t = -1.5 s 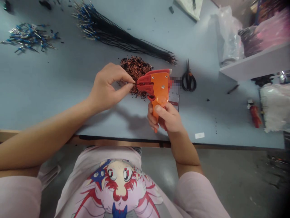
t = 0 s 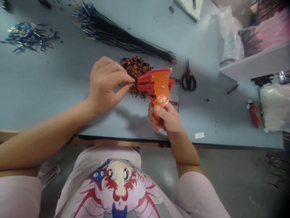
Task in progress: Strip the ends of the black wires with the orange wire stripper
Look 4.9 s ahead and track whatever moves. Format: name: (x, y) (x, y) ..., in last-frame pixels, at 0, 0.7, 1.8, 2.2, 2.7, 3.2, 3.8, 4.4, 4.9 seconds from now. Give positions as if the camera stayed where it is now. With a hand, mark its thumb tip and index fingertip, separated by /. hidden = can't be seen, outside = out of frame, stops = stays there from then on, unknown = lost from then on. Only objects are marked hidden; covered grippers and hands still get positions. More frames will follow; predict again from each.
orange and red wire stripper: (159, 91) (162, 93) (132, 118) (132, 118) (132, 117) (140, 109) (156, 90) (154, 95) (152, 95)
short black wire with blue connector: (137, 82) (114, 68) (140, 101) (129, 77) (133, 86) (125, 64) (135, 82) (144, 96) (144, 98)
left hand: (133, 82)/(132, 83) (122, 66)/(119, 69) (136, 100)/(134, 103) (128, 77)/(125, 75) (134, 86)/(131, 86) (129, 69)/(124, 67) (139, 81)/(133, 83) (144, 99)/(144, 97) (140, 100)/(145, 100)
right hand: (153, 105)/(153, 114) (151, 110)/(149, 99) (148, 103)/(145, 106) (157, 96)/(154, 97) (139, 121)/(141, 108) (149, 114)/(146, 103) (156, 98)/(142, 99) (158, 104)/(143, 108) (161, 104)/(143, 110)

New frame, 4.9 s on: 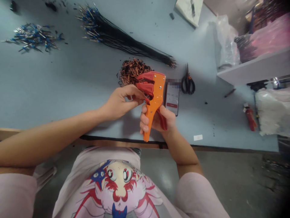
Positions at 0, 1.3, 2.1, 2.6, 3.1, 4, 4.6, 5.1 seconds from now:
orange and red wire stripper: (155, 97) (166, 88) (162, 91) (159, 93) (160, 95) (158, 96) stops
short black wire with blue connector: (145, 100) (130, 85) (128, 63) (139, 78) (139, 78) (140, 82) (140, 84) (140, 84)
left hand: (142, 101)/(146, 101) (128, 91)/(132, 83) (130, 73)/(124, 67) (138, 81)/(132, 79) (138, 80)/(133, 80) (140, 83)/(135, 84) (139, 87)/(134, 86) (139, 86)/(135, 87)
right hand: (162, 106)/(144, 112) (171, 89)/(153, 96) (157, 106)/(151, 100) (158, 108)/(147, 104) (158, 109)/(148, 106) (156, 109)/(147, 109) (156, 112)/(148, 112) (156, 112)/(146, 112)

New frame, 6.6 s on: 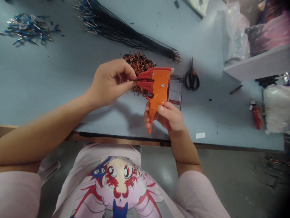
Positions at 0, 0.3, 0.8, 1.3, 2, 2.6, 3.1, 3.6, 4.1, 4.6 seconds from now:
orange and red wire stripper: (159, 93) (159, 91) (161, 91) (160, 91) (161, 95) (131, 115) (133, 118) stops
short black wire with blue connector: (140, 81) (140, 80) (142, 79) (141, 79) (140, 80) (126, 57) (145, 101) (141, 105) (135, 76) (131, 55)
left hand: (134, 83)/(134, 81) (136, 83)/(134, 82) (137, 81)/(136, 82) (136, 81)/(135, 83) (137, 80)/(135, 83) (130, 59)/(124, 62) (141, 102)/(142, 104) (136, 106)/(134, 110) (135, 78)/(135, 77) (133, 65)/(127, 58)
right hand: (157, 107)/(147, 110) (157, 104)/(150, 110) (159, 105)/(148, 107) (157, 105)/(150, 110) (167, 112)/(148, 107) (132, 122)/(136, 108) (150, 105)/(146, 102) (146, 105)/(144, 108) (158, 93)/(148, 88) (138, 126)/(136, 111)

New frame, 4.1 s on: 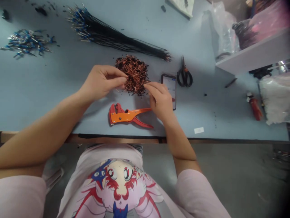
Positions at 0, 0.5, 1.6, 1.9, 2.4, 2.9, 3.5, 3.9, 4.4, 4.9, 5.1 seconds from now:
orange and red wire stripper: (127, 116) (128, 117) (161, 84) (151, 93) (148, 94) (153, 93) (152, 95) (153, 96) (154, 95) (159, 90) (130, 114)
short black wire with blue connector: (128, 78) (121, 59) (129, 76) (134, 83) (138, 92) (131, 78) (135, 83) (134, 83) (134, 85) (115, 59) (111, 55)
left hand: (127, 80)/(127, 79) (124, 68)/(118, 62) (132, 77)/(126, 77) (136, 85)/(131, 84) (139, 95)/(137, 94) (126, 79)/(127, 81) (129, 84)/(130, 86) (131, 84)/(129, 85) (131, 86)/(130, 87) (116, 58)/(109, 62) (114, 57)/(105, 58)
right hand: (152, 92)/(142, 88) (135, 126)/(133, 111) (152, 103)/(147, 93) (147, 109)/(139, 102) (148, 108)/(139, 103) (142, 111)/(141, 104) (141, 112)/(141, 109) (141, 111)/(143, 113) (142, 105)/(151, 118) (150, 106)/(148, 103) (132, 120)/(133, 109)

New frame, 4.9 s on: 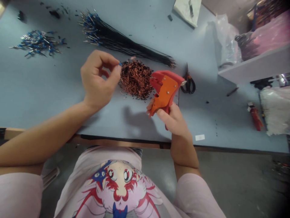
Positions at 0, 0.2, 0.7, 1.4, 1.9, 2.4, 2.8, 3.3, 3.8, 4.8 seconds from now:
orange and red wire stripper: (164, 96) (133, 117) (128, 122) (128, 122) (128, 122) (128, 122) (129, 122) (144, 100) (156, 95) (154, 101)
short black wire with blue connector: (123, 63) (119, 59) (144, 98) (141, 108) (139, 90) (143, 101) (126, 70) (130, 65) (138, 92) (144, 102)
left hand: (125, 63)/(117, 65) (122, 61)/(113, 61) (139, 98)/(141, 100) (136, 104)/(135, 106) (137, 91)/(135, 88) (140, 105)/(139, 105) (128, 75)/(124, 72) (133, 73)/(126, 70) (142, 92)/(136, 91) (143, 102)/(147, 104)
right hand: (155, 111)/(151, 108) (135, 123)/(136, 112) (149, 106)/(152, 99) (146, 108)/(145, 111) (153, 98)/(147, 95) (150, 101)/(147, 104) (139, 131)/(137, 114) (151, 113)/(147, 102) (158, 104)/(147, 106) (161, 107)/(145, 117)

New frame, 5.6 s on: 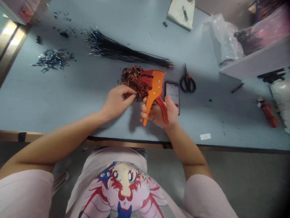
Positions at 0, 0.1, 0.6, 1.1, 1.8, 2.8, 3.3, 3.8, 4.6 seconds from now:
orange and red wire stripper: (155, 93) (159, 90) (157, 90) (129, 122) stops
short black wire with blue connector: (137, 95) (133, 92) (131, 82) (134, 86) (132, 93) hidden hidden hidden hidden
left hand: (135, 95)/(137, 96) (131, 94)/(134, 93) (132, 80)/(128, 86) (132, 85)/(130, 89) (130, 95)/(128, 96) (79, 66)/(52, 55) (88, 66)/(64, 47) (92, 69)/(74, 51) (97, 72)/(82, 54)
right hand: (165, 89)/(143, 101) (168, 88)/(146, 97) (154, 101)/(149, 100) (132, 129)/(133, 117) (141, 109)/(140, 109) (136, 112)/(137, 112) (137, 112)/(138, 112) (139, 111)/(140, 110) (143, 107)/(143, 109)

